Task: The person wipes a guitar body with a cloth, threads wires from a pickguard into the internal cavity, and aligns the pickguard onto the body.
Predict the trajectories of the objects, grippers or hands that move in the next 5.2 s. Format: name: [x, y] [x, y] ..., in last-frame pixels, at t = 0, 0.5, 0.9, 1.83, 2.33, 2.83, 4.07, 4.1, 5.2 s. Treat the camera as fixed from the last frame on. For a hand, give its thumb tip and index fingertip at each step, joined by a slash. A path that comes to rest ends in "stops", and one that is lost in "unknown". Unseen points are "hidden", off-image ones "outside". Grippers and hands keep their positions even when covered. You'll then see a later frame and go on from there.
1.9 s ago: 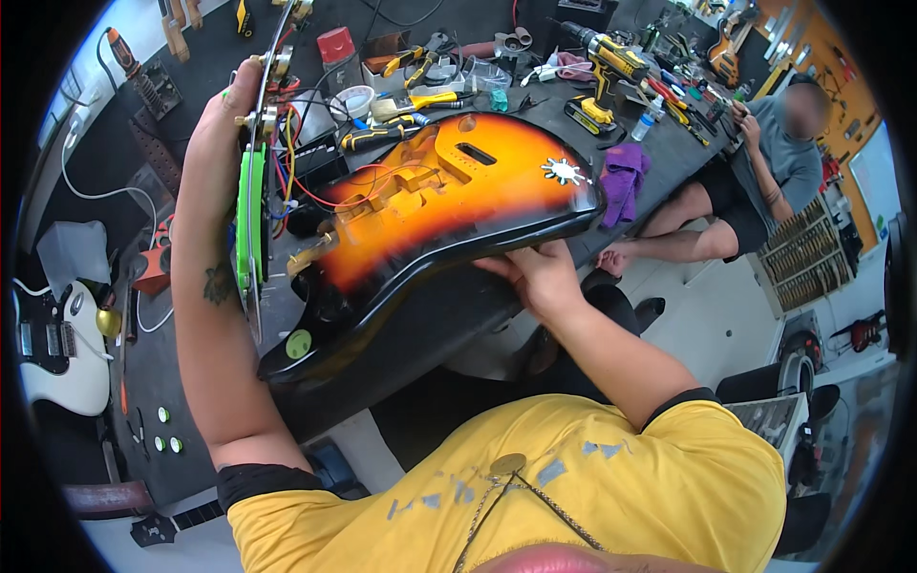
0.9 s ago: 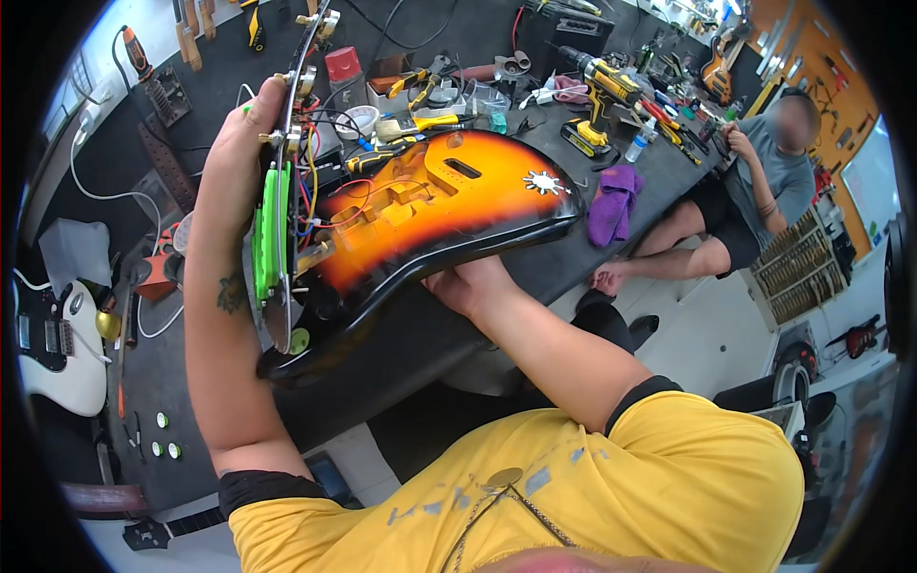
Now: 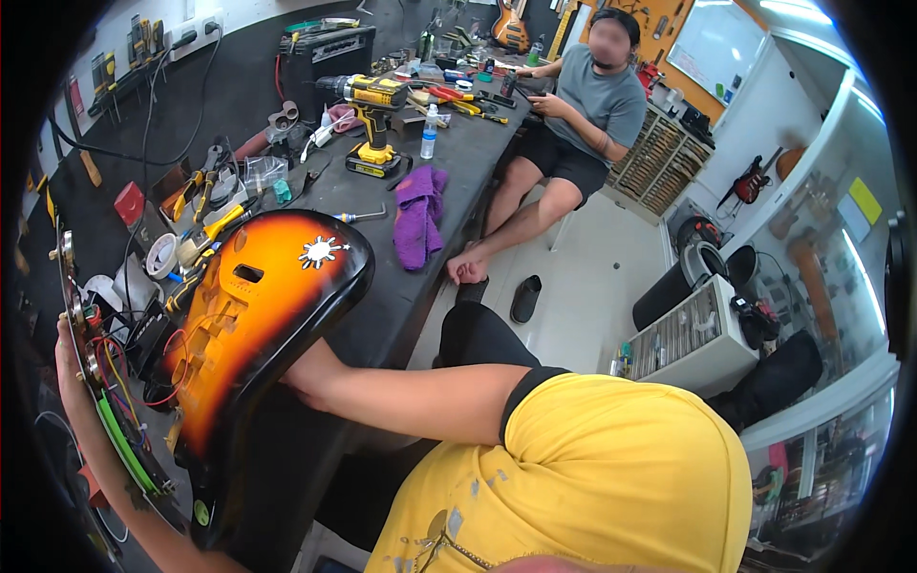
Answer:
sunburst guitar body: [258, 337] [263, 337] [269, 337] [270, 346] [270, 346] [275, 349] [289, 388] stops
black pickguard with green pickups: [103, 394] [106, 391] [161, 384] [199, 400] [198, 393] [194, 391] [199, 400] [197, 398] [198, 410]
red and black wires: [169, 375] [169, 375] [169, 375] [169, 375] [169, 375] [169, 375] [227, 323] [226, 321] [220, 335]
left hand: [66, 307]/[88, 312] [63, 306]/[86, 307] [118, 303]/[132, 304] [171, 312]/[168, 342] [169, 306]/[155, 329] [163, 305]/[150, 337] [174, 305]/[174, 330] [173, 305]/[173, 330] [177, 310]/[179, 336]
right hand: [258, 326]/[248, 315] [294, 381]/[315, 391] [316, 392]/[348, 398] [357, 424]/[383, 412] [365, 376]/[318, 318] [348, 373]/[280, 322] [279, 332]/[276, 322] [278, 329]/[275, 321] [242, 345]/[214, 337]

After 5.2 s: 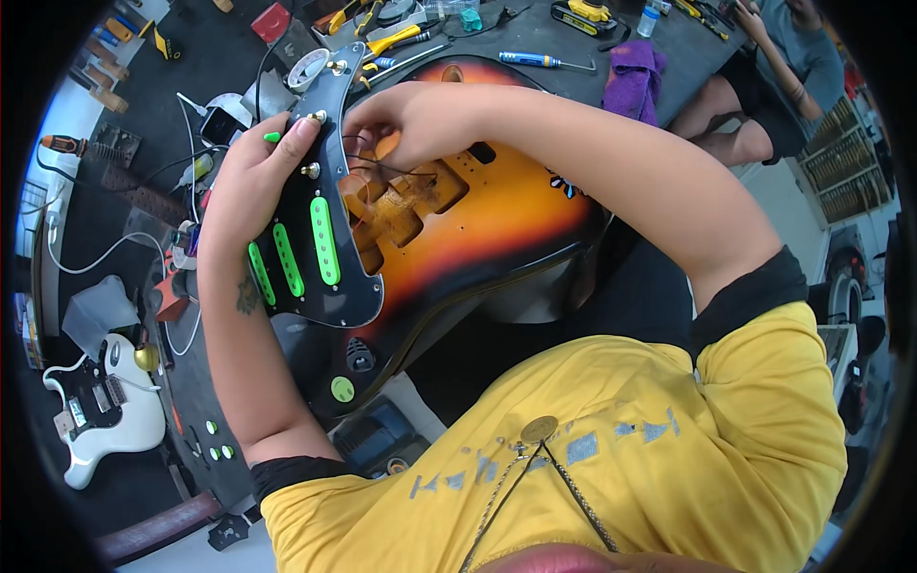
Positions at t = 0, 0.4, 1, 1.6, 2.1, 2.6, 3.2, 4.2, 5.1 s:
black pickguard with green pickups: [312, 229] [314, 234] [311, 232] [357, 225] [347, 221] [337, 222] [333, 224] [335, 220] [336, 217]
red and black wires: [365, 150] [364, 161] [373, 93] [506, 39] [477, 36] [411, 110] hidden hidden hidden
left hand: [313, 114]/[311, 146] [315, 117]/[303, 149] [312, 116]/[303, 148] [348, 104]/[323, 121] [331, 104]/[316, 122] [324, 110]/[310, 134] [322, 110]/[314, 133] [321, 104]/[312, 129] [318, 101]/[311, 127]
right hand: [390, 166]/[356, 153] [377, 188]/[338, 172] [407, 91]/[398, 90] [578, 7]/[571, 8] outside [419, 103]/[406, 98] [410, 106]/[409, 99] [417, 110]/[407, 102] [423, 102]/[400, 104]

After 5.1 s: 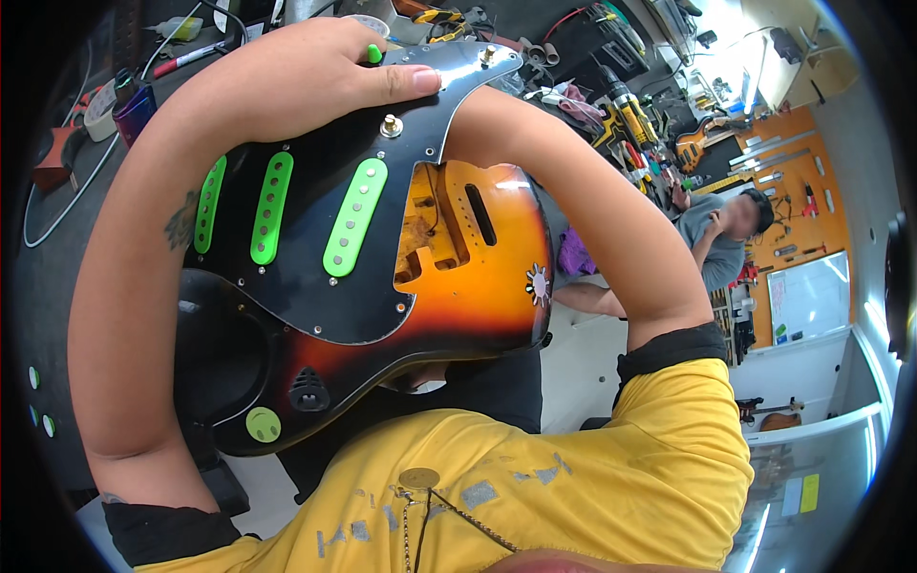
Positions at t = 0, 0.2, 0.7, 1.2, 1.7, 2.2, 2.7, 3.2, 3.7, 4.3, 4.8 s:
left hand: [428, 84]/[364, 92] [429, 80]/[370, 89] [423, 82]/[369, 92] [408, 78]/[358, 94] stops
right hand: [430, 143]/[410, 130] [428, 141]/[409, 132] [448, 146]/[437, 128] [413, 147]/[415, 133] [434, 153]/[432, 132] [422, 158]/[432, 146] [426, 156]/[428, 143] [425, 155]/[444, 146] [432, 148]/[446, 139] stops

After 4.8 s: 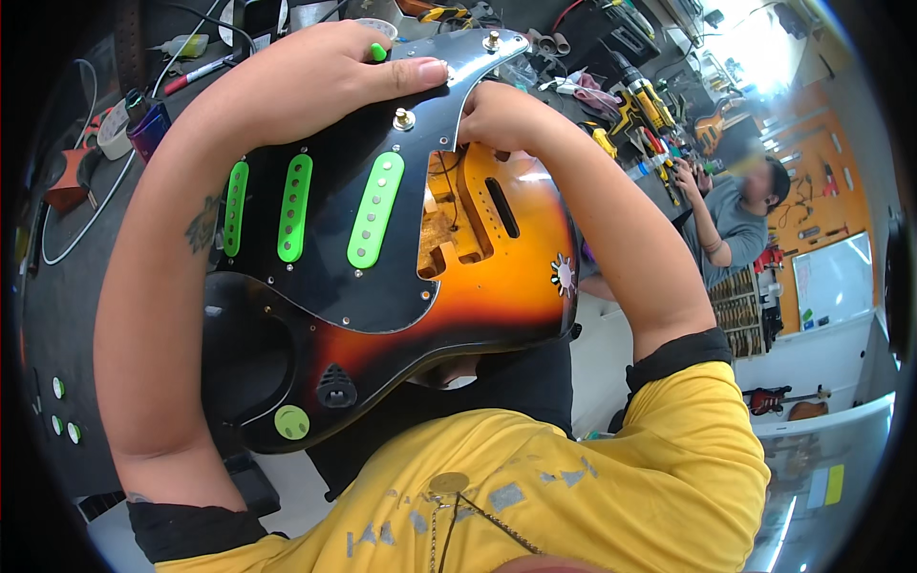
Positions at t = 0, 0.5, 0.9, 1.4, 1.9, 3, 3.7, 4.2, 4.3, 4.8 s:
black pickguard with green pickups: [344, 201] [302, 209] [288, 208] [289, 210] [321, 190] [592, 188] stops
red and black wires: [444, 140] [441, 139] [439, 138] [434, 143] [419, 139] [455, 109] [447, 118] [439, 119] [438, 120] [453, 122]
left hand: [427, 75]/[377, 88] [425, 82]/[348, 87] [373, 107]/[314, 84] [366, 133]/[307, 100] [341, 125]/[328, 88] [419, 143]/[426, 137] [424, 147]/[435, 135] [427, 115]/[434, 100] [412, 118]/[414, 102] [447, 95]/[448, 91]
right hand: [448, 139]/[468, 135] [463, 131]/[472, 136] [465, 136]/[472, 141] [465, 154]/[470, 150] [448, 143]/[451, 138] [486, 74]/[474, 77] [474, 79]/[457, 86] [480, 79]/[464, 86] [481, 81]/[463, 90] [470, 94]/[455, 93]

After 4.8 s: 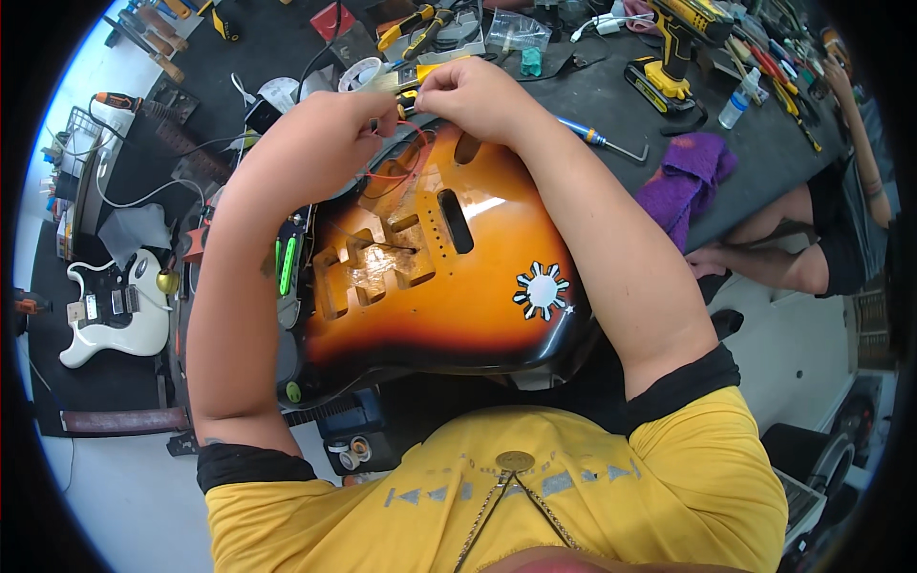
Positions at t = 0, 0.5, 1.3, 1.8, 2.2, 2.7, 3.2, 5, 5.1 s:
red and black wires: [405, 146] [345, 155] [405, 109] [440, 110] [467, 97] [462, 80] [466, 95] [539, 34] [556, 21]
left hand: [362, 140]/[372, 130] [308, 170]/[315, 151] [414, 8]/outside [375, 151]/[376, 135] [427, 126]/[423, 110] [425, 92]/[431, 78] [418, 122]/[418, 104] [539, 58]/[523, 40] [537, 42]/[523, 40]
right hand: [419, 108]/[418, 109] [432, 170]/[425, 174] [438, 65]/[423, 85] [454, 37]/[466, 64] [479, 35]/[487, 49] [497, 69]/[496, 68] [506, 29]/[506, 13] [531, 6]/[550, 37] outside/[565, 23]

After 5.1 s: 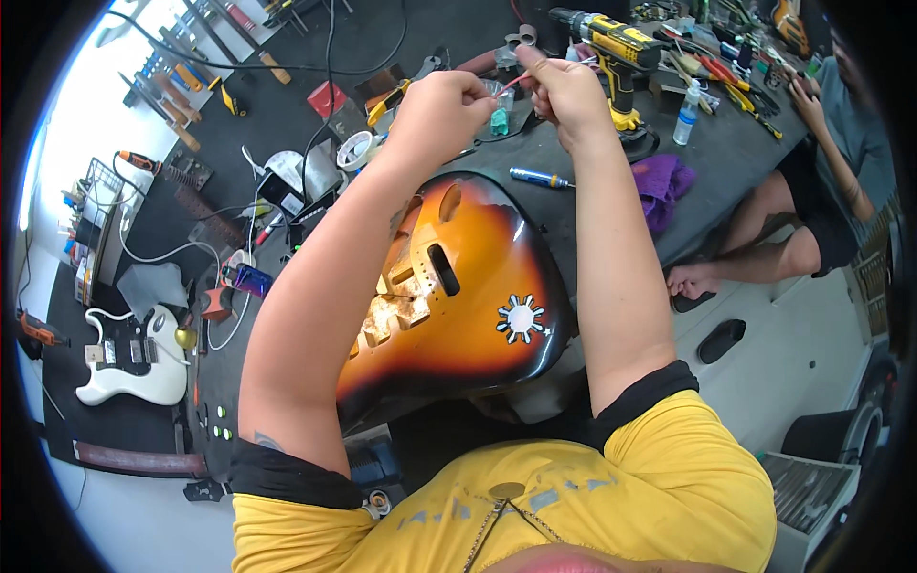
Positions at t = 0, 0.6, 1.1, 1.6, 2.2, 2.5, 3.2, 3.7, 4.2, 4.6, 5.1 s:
red and black wires: [507, 86] [488, 81] [492, 61] [493, 73] [474, 82] [471, 63] [478, 88] [429, 134] [405, 157] [420, 141] [429, 83]
left hand: [493, 109]/[482, 108] [476, 91]/[485, 102] [488, 87]/[487, 93] [491, 83]/[498, 94] [478, 80]/[484, 94] [469, 69]/[483, 90] [486, 89]/[480, 90] [466, 74]/[483, 88] [479, 83]/[474, 95] [480, 89]/[473, 90] [438, 65]/[446, 70]
right hand: [511, 57]/[516, 85] [496, 73]/[477, 72] [487, 66]/[483, 71] [496, 63]/[485, 64] [482, 68]/[476, 69] [499, 68]/[482, 65] [482, 67]/[481, 70] [496, 70]/[473, 65] [487, 58]/[480, 59] [484, 58]/[490, 67] [506, 60]/[519, 32]

